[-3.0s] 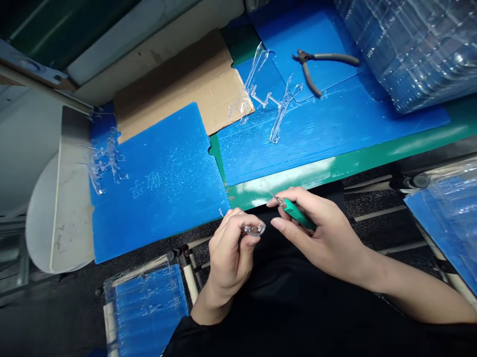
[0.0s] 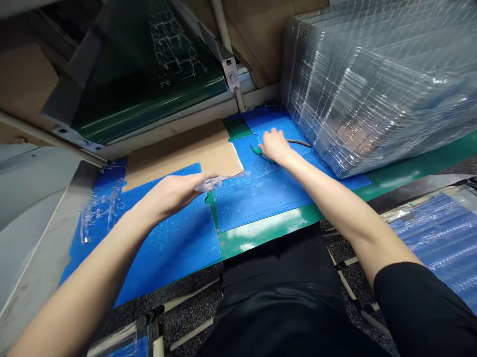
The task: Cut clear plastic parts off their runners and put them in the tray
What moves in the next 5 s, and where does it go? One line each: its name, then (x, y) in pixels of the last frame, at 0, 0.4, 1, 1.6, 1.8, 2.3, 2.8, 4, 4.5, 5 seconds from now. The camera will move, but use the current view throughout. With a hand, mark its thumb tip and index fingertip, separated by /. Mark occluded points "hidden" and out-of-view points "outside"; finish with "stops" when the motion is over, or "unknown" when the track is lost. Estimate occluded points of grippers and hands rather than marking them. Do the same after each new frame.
grey-handled cutting pliers: (295, 142) (286, 146) (248, 261) (246, 260) (245, 260) (246, 262) (248, 235) (276, 249) (256, 249) (254, 249)
clear plastic runner: hidden (193, 225) (209, 224) (210, 230) (209, 231) (211, 232) (242, 211) (264, 191) (244, 217) (244, 220)
clear plastic part: hidden hidden hidden hidden hidden hidden hidden (246, 188) (234, 227) (234, 228)
right hand: (258, 146)/(264, 140) (276, 143)/(280, 137) (236, 280)/(242, 279) (236, 277)/(239, 276) (235, 276)/(239, 278) (237, 280)/(238, 281) (241, 247)/(247, 252) (270, 265)/(271, 268) (252, 265)/(256, 266) (250, 267)/(254, 271)

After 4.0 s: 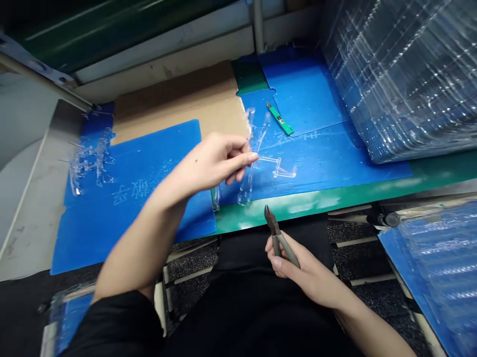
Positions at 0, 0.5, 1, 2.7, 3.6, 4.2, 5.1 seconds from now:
green utility knife: (280, 119) (280, 119) (280, 119) (280, 119) (269, 147) (244, 224) (256, 228)
grey-handled cutting pliers: (279, 238) (258, 232) (256, 233) (307, 112) (306, 106) stops
clear plastic runner: (277, 167) (255, 197) (256, 201) hidden hidden hidden hidden
clear plastic part: (216, 196) (216, 196) (216, 196) (216, 196) (185, 200) (198, 204) (207, 227)
clear plastic part: (252, 159) (233, 205) (234, 206) (239, 181) stops
left hand: (265, 162)/(248, 170) (233, 196)/(230, 210) (233, 199)/(231, 213) outside (187, 178)/(189, 189) (188, 181)/(197, 190) (210, 229)/(220, 224)
right hand: (270, 256)/(269, 255) (249, 249)/(252, 249) (246, 252)/(249, 255) (300, 128)/(313, 112) (251, 145)/(252, 141) (209, 237)/(219, 241) (252, 238)/(235, 220)

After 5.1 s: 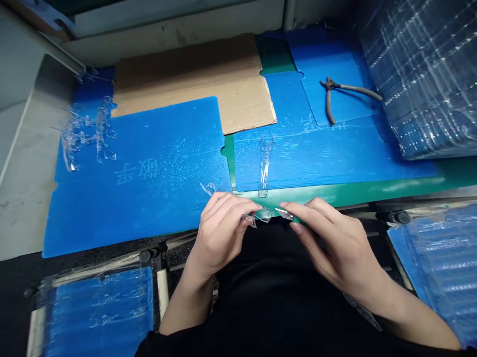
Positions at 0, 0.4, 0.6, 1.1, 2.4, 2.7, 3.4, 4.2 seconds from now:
green utility knife: (294, 217) (291, 227) (291, 227) (302, 217) (282, 242) (281, 241) (290, 204) (327, 206)
clear plastic part: (250, 213) (251, 221) (251, 221) (258, 231) (260, 241) (259, 239) (260, 234) (283, 235)
left hand: (251, 216)/(262, 210) (252, 225)/(262, 218) (254, 226)/(262, 220) (257, 231)/(270, 232) (256, 239)/(269, 252) (257, 238)/(269, 250) (261, 235)/(272, 244) (305, 210)/(314, 206)
right hand: (296, 227)/(280, 207) (294, 232)/(278, 214) (294, 234)/(280, 217) (291, 223)/(278, 210) (290, 251)/(272, 226) (289, 250)/(272, 224) (296, 214)/(279, 196) (305, 204)/(306, 199)

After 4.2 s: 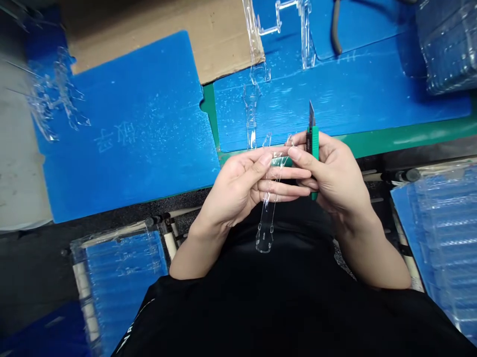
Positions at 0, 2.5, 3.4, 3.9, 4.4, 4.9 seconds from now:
green utility knife: (314, 149) (298, 142) (279, 178) (264, 193) (256, 190) (281, 170)
clear plastic part: (252, 117) (252, 117) (227, 136) (192, 146) (178, 143) (204, 170)
right hand: (284, 146)/(291, 146) (283, 153)/(280, 154) (254, 189)/(258, 177) (239, 198)/(237, 190) (241, 202)/(238, 181) (282, 181)/(263, 164)

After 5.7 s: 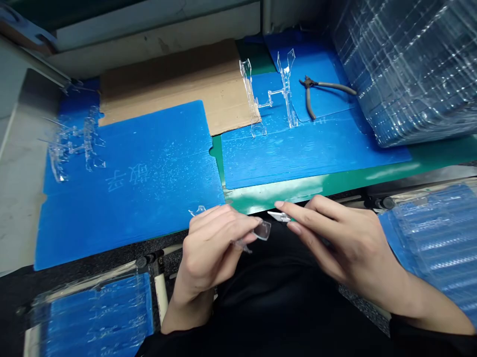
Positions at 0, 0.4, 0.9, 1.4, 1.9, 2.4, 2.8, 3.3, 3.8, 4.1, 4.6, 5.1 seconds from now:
green utility knife: (287, 218) (290, 211) (321, 228) (283, 222) (285, 228) (287, 231) (285, 230) (285, 225) (310, 211) (310, 217) (313, 222) (293, 229)
clear plastic part: (252, 232) (250, 228) (263, 228) (265, 228) (267, 231) (270, 234) (268, 232) (267, 225) (233, 193) (234, 192) (262, 210) (247, 213)
left hand: (254, 231)/(263, 227) (252, 232)/(263, 232) (259, 236)/(273, 238) (251, 228)/(264, 231) (255, 229)/(267, 235) (258, 232)/(267, 237) (255, 231)/(266, 235) (258, 228)/(266, 232) (229, 184)/(209, 170) (222, 179)/(205, 163) (272, 215)/(273, 211) (261, 218)/(255, 212)
right hand: (294, 223)/(278, 203) (292, 217)/(275, 201) (280, 228)/(280, 228) (290, 230)/(272, 217) (292, 237)/(273, 220) (293, 240)/(275, 227) (290, 239)/(275, 229) (288, 232)/(278, 229) (287, 213)/(289, 202) (284, 212)/(280, 211) (288, 219)/(284, 210) (296, 234)/(290, 234)

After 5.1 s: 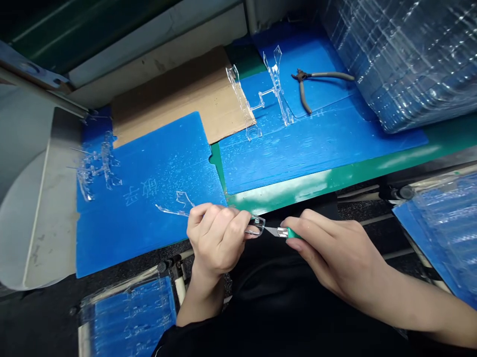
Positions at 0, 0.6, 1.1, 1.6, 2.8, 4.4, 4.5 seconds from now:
green utility knife: (288, 233) (290, 228) (302, 196) (309, 218) hidden (273, 73) (273, 73)
grey-handled cutting pliers: (312, 83) (312, 83) (312, 83) (312, 83) (312, 83) hidden (326, 150)
clear plastic part: (242, 220) (245, 219) (257, 234) hidden hidden hidden hidden
clear plastic runner with two parts: (261, 97) (261, 97) (261, 97) (261, 97) (261, 97) (177, 166) (175, 171)
left hand: (254, 224)/(250, 218) (260, 227)/(254, 221) (276, 238)/(267, 231) (345, 299)/(328, 286) (327, 237)/(334, 231) (157, 174)/(182, 158) (151, 171)/(180, 162)
right hand: (290, 238)/(286, 238) (292, 232)/(290, 228) (301, 206)/(300, 203) (305, 225)/(305, 221) unknown

